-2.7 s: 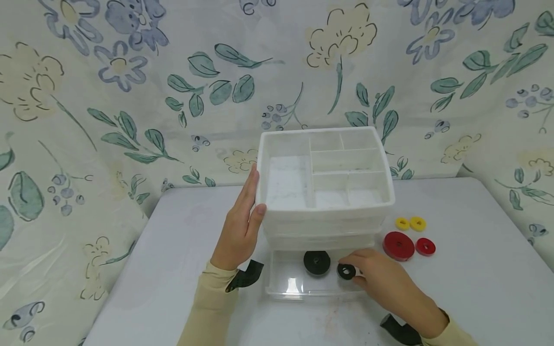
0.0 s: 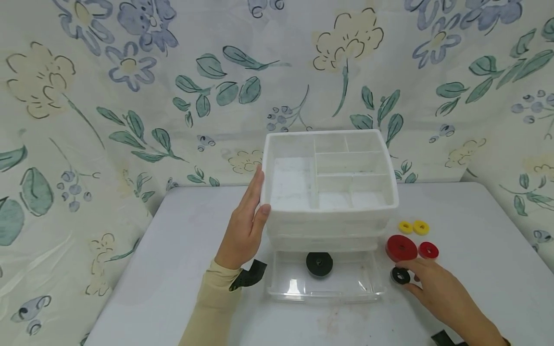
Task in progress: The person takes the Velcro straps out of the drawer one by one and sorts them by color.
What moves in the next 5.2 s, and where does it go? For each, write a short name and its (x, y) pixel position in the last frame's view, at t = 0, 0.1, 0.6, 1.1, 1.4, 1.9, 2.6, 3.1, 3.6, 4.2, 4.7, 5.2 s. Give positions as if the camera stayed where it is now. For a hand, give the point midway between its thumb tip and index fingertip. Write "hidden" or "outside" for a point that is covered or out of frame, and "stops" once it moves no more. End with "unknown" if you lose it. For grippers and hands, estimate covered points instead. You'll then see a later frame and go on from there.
right hand: (384, 278) (385, 278) (385, 279) (385, 280) (387, 280) (382, 273) (359, 264) (344, 265) (332, 263) (317, 268) (309, 270) (308, 271)

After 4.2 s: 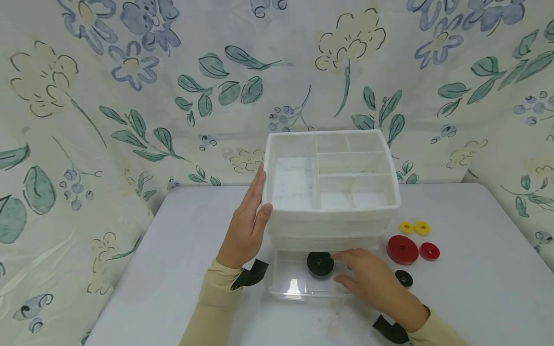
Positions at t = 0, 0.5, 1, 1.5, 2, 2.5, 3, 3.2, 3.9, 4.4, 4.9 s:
large black Velcro roll: (320, 263) (320, 263) (321, 265) (321, 265) (322, 265) (322, 267) (324, 265) (324, 267) (331, 268) (342, 268) (359, 269)
right hand: (318, 268) (310, 270) (309, 271) (308, 271) (309, 270) (308, 271) (309, 265) (310, 267) (318, 271) (330, 272) (346, 273)

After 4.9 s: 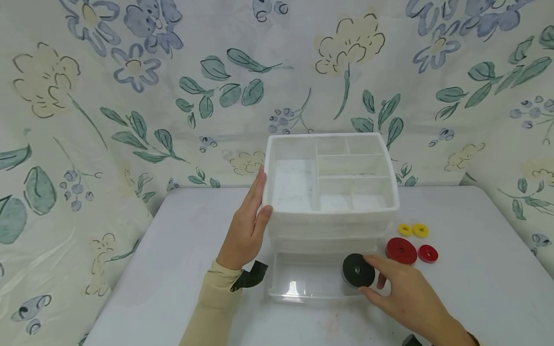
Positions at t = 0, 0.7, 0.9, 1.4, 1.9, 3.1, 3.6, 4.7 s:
large black Velcro roll: (358, 270) (387, 273) (392, 275) (409, 275) (423, 279) (435, 279) stops
right hand: (346, 274) (372, 278) (378, 280) (396, 281) (409, 285) (423, 286) (422, 287) (419, 283)

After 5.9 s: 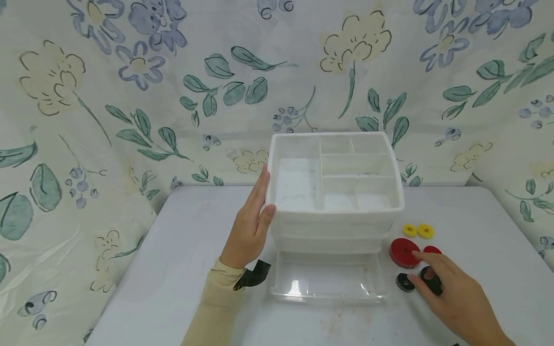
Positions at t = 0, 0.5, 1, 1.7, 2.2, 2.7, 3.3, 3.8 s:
right hand: (395, 267) (367, 271) (348, 284) (322, 298) (317, 303) (315, 303) (315, 299) (319, 286)

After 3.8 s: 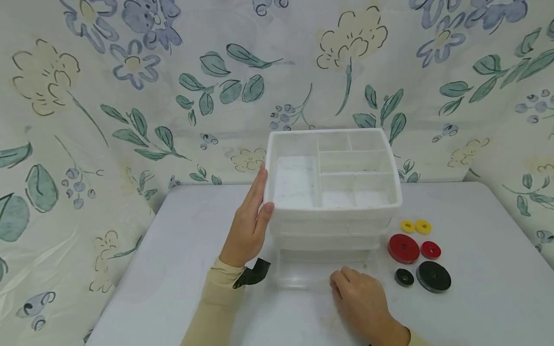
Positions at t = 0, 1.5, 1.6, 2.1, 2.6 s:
clear plastic drawer: (326, 268) (326, 258) (326, 257) (326, 254) hidden
right hand: (318, 283) (319, 263) (320, 261) (319, 257) unknown

